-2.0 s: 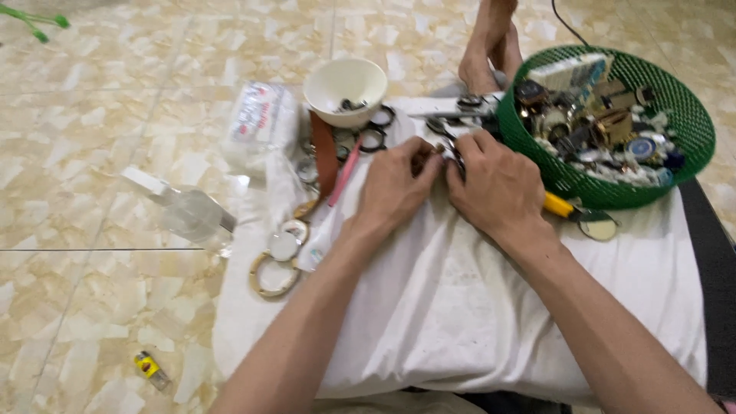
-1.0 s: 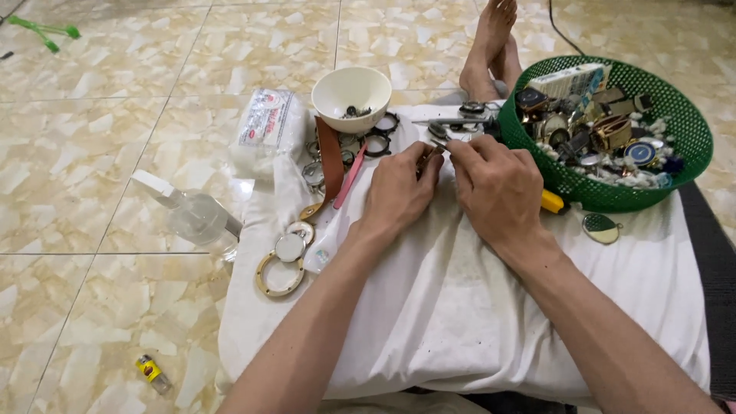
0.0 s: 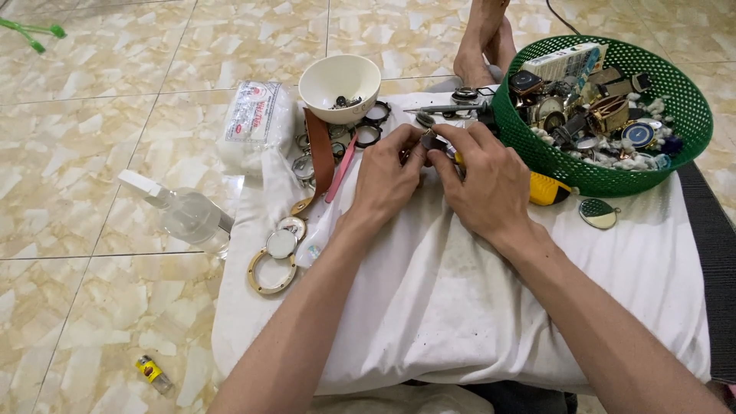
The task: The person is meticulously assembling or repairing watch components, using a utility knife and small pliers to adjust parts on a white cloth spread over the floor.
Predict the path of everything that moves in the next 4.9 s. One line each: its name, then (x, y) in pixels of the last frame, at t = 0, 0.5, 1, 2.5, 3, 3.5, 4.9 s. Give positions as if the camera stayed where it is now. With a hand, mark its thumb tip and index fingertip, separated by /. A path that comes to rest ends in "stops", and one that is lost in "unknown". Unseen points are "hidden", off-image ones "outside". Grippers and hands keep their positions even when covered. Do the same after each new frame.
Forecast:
yellow utility knife: (537, 187) (538, 187) (538, 187) (435, 140) (497, 171) (479, 181) (476, 183)
small gold metal watch: (412, 151) (410, 151) (412, 151) (412, 150) (400, 140) (434, 126) (415, 140)
left hand: (425, 144)/(430, 144) (422, 145)/(431, 144) (423, 149)/(433, 144) (428, 144)/(433, 147) (415, 124)/(429, 122) (437, 132)/(446, 116) (434, 143)/(422, 131)
right hand: (431, 151)/(436, 131) (434, 152)/(435, 131) (436, 151)/(435, 131) (446, 154)/(439, 141) (476, 102)/(462, 120) (453, 130)/(445, 131) (450, 140)/(446, 138)

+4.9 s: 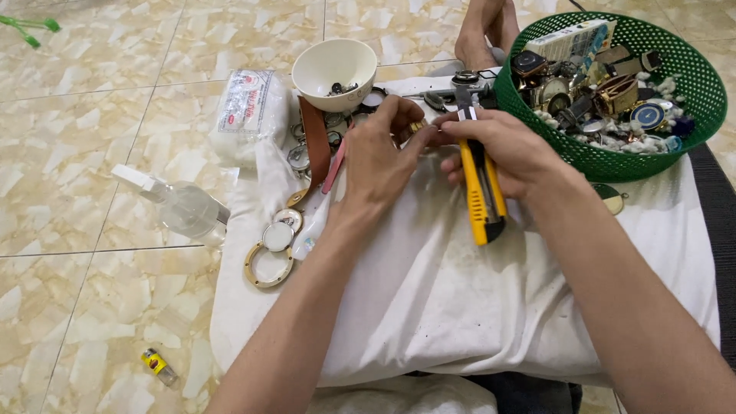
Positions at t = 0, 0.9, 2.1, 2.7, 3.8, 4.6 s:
yellow utility knife: (477, 170) (471, 174) (478, 200) (476, 197) (462, 202) (459, 199)
left hand: (433, 130)/(421, 117) (433, 130)/(423, 123) (425, 145)/(422, 119) (425, 136)/(421, 107) (420, 136)/(414, 105) (420, 129)/(407, 100)
right hand: (450, 126)/(446, 124) (451, 106)/(443, 124) (437, 135)/(441, 155) (441, 131)/(439, 148) (434, 132)/(428, 153) (437, 129)/(432, 153)

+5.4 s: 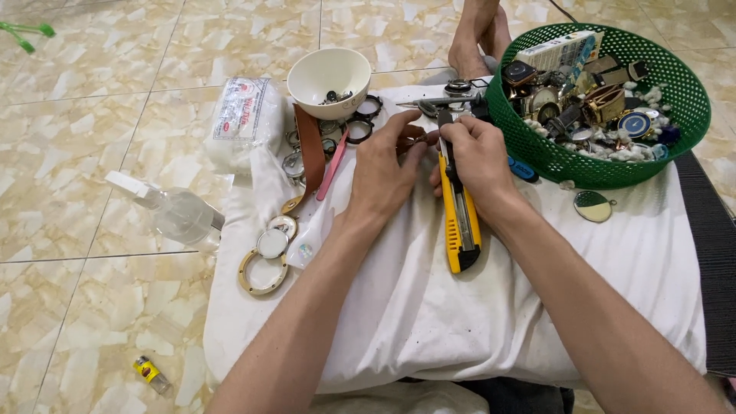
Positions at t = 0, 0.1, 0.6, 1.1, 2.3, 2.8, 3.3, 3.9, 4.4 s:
yellow utility knife: (457, 197) (457, 196) (459, 204) (492, 179) (547, 170) (549, 171) stops
small gold metal watch: (408, 141) (406, 139) (411, 133) (416, 134) (423, 144) stops
left hand: (420, 146)/(419, 111) (422, 147)/(418, 118) (416, 138)/(414, 138) (421, 136)/(416, 143) (424, 147)/(418, 156) (425, 150)/(421, 155) stops
right hand: (446, 127)/(439, 143) (446, 126)/(438, 142) (430, 135)/(426, 153) (450, 124)/(443, 146) (442, 136)/(451, 147) (442, 139)/(451, 148) (445, 135)/(451, 144) (443, 140)/(452, 147) (445, 134)/(453, 142)

